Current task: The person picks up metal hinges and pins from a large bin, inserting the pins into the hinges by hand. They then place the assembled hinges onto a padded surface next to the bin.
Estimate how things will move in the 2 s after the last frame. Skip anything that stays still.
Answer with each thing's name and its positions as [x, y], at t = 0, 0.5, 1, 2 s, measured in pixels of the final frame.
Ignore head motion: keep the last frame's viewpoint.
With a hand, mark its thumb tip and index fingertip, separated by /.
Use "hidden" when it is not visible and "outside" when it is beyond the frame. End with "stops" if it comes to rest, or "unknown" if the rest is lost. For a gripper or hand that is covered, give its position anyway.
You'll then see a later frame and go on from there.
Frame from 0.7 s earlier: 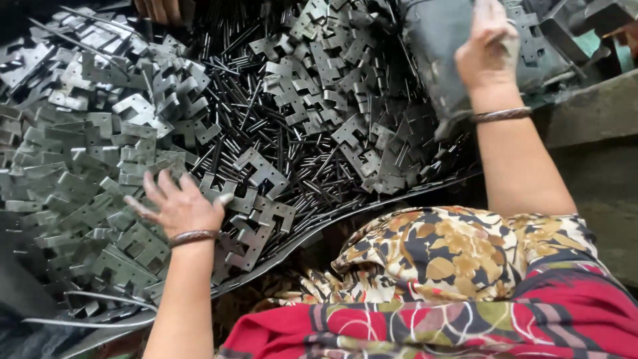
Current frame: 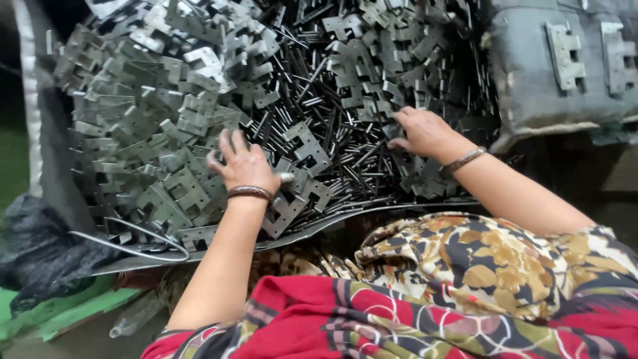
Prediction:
flat metal hinge leaf: hidden [239, 138] [260, 137] [302, 135]
dark metal hinge leaf: [396, 131] [390, 122] [375, 145] hidden
left hand: [287, 175]/[255, 153] [253, 149]/[247, 124] [257, 130]/[251, 118] [316, 150]/[332, 125]
right hand: [392, 144]/[395, 117] [396, 126]/[392, 110] [388, 147]/[383, 137] [336, 185]/[315, 153]

